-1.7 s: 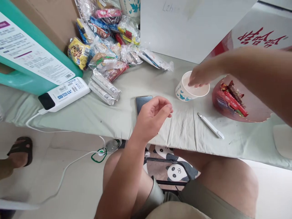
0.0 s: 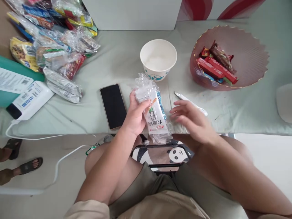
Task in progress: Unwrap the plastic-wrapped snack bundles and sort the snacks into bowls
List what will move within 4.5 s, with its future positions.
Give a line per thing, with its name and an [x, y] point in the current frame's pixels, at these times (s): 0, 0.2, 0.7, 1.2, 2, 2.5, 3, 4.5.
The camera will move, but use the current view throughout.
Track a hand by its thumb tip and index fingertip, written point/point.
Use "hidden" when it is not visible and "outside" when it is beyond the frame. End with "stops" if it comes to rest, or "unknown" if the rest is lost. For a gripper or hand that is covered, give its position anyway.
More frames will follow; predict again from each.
white and blue snack packet bundle: [153, 111] [158, 115] [156, 110] [160, 114] [164, 110] [161, 109] [132, 90] [173, 117]
clear plastic wrap: [153, 109] [158, 113] [156, 109] [160, 114] [164, 110] [160, 107] [132, 88] [174, 120]
white utility knife: [189, 103] [189, 103] [189, 103] [189, 103] [196, 99] [169, 111] [177, 117] [197, 110]
left hand: [153, 100]/[141, 90] [159, 102]/[142, 94] [152, 100]/[146, 101] [165, 123]/[169, 107] [159, 109]/[160, 107] [157, 107]/[158, 108] [125, 88]/[120, 88] [167, 103]/[161, 94]
right hand: [174, 117]/[172, 106] [164, 134]/[165, 104] [166, 125]/[160, 125] [162, 119]/[168, 120] [192, 107]/[193, 109] [170, 119]/[171, 128] [181, 121]/[180, 125] [167, 125]/[170, 107]

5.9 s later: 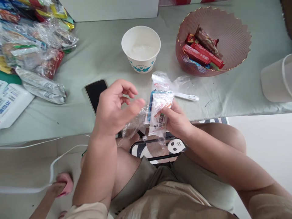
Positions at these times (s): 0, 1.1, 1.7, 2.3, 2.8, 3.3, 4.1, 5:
white and blue snack packet bundle: [160, 108] [154, 113] [160, 110] [261, 6] [204, 49] stops
clear plastic wrap: [148, 116] hidden hidden [81, 106] [88, 105] [104, 125] [113, 84] [144, 105]
right hand: [158, 105]/[159, 101] [156, 106]/[143, 109] [158, 100]/[147, 95] [251, 13]/outside [176, 79]/[174, 60] [130, 103]/[137, 107] [166, 86]/[162, 80] [184, 82]/[200, 51]

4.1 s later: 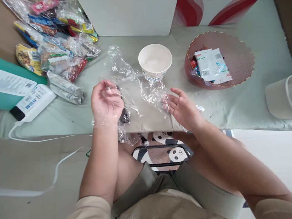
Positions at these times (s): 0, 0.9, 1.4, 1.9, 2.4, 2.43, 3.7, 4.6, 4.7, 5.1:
clear plastic wrap: [130, 91] [154, 111] [156, 107] [151, 105] [150, 115] [150, 117] [163, 93] [164, 103] [165, 103] [159, 109]
left hand: [111, 80]/[112, 88] [121, 86]/[120, 88] [126, 96]/[123, 87] [114, 84]/[103, 89] [125, 85]/[116, 90] [128, 87]/[120, 92] [145, 103]/[154, 100] [154, 108]/[153, 102] [152, 107]/[151, 103] [148, 106]/[144, 102]
right hand: [177, 96]/[172, 89] [193, 94]/[209, 68] [190, 100]/[189, 90] [191, 102]/[193, 109] [183, 108]/[183, 95] [181, 110]/[180, 95] [178, 106]/[174, 103] [171, 108]/[167, 98] [176, 105]/[172, 97] [168, 110]/[172, 101]

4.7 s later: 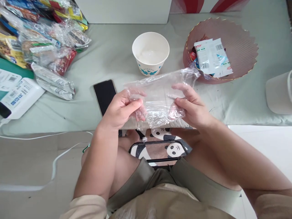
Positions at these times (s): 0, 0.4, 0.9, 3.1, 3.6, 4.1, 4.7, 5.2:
clear plastic wrap: [160, 99] [154, 104] [162, 103] hidden [149, 62] stops
silver and green snack bar bundle: [53, 82] [53, 82] [53, 82] [53, 82] [53, 82] [46, 80] [89, 58] [141, 94]
clear plastic wrap: [53, 82] [53, 82] [53, 82] [53, 82] [53, 82] [46, 80] [89, 58] [141, 94]
left hand: [146, 103]/[146, 98] [142, 101]/[138, 97] [163, 113]/[160, 99] [106, 85]/[111, 91] [71, 77]/[69, 86] [2, 97]/outside [75, 71]/[73, 68] [144, 103]/[139, 83]
right hand: [172, 100]/[168, 92] [164, 105]/[169, 97] [161, 108]/[159, 107] unknown

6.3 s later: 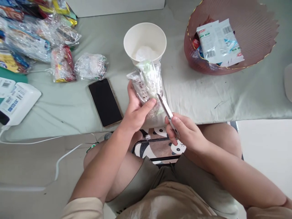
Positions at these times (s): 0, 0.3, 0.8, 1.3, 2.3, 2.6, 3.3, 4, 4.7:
white utility knife: [167, 113] [161, 120] [192, 90] [200, 96] stops
silver and green snack bar bundle: [148, 87] [119, 83] [124, 90] [137, 93] [158, 114] [161, 111] [166, 92] [171, 100] [167, 106]
clear plastic wrap: [148, 87] [119, 83] [124, 90] [138, 95] [159, 114] [166, 106] [168, 82] [160, 103] [154, 100]
left hand: [158, 100]/[140, 75] [138, 86]/[118, 63] [134, 95]/[127, 75] [140, 94]/[125, 71] [157, 132]/[158, 86] [156, 130]/[159, 88] [167, 119]/[151, 106] unknown
right hand: [169, 113]/[165, 124] [164, 124]/[161, 134] [184, 101]/[185, 91] [156, 120]/[148, 124] [178, 92]/[178, 96] [194, 73]/[191, 81] [158, 106]/[161, 92] [181, 94]/[156, 98] [165, 98]/[151, 91]

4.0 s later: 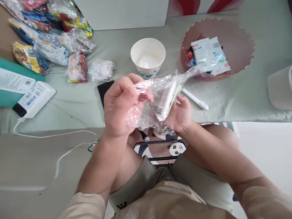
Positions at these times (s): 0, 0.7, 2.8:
silver and green snack bar bundle: [167, 99] [162, 105] [150, 112]
clear plastic wrap: [157, 97] [150, 98] hidden
left hand: [145, 90]/[134, 106] [164, 75]/[139, 78] unknown
right hand: [175, 94]/[155, 98] [162, 97]/[151, 92] [155, 108]/[135, 114]

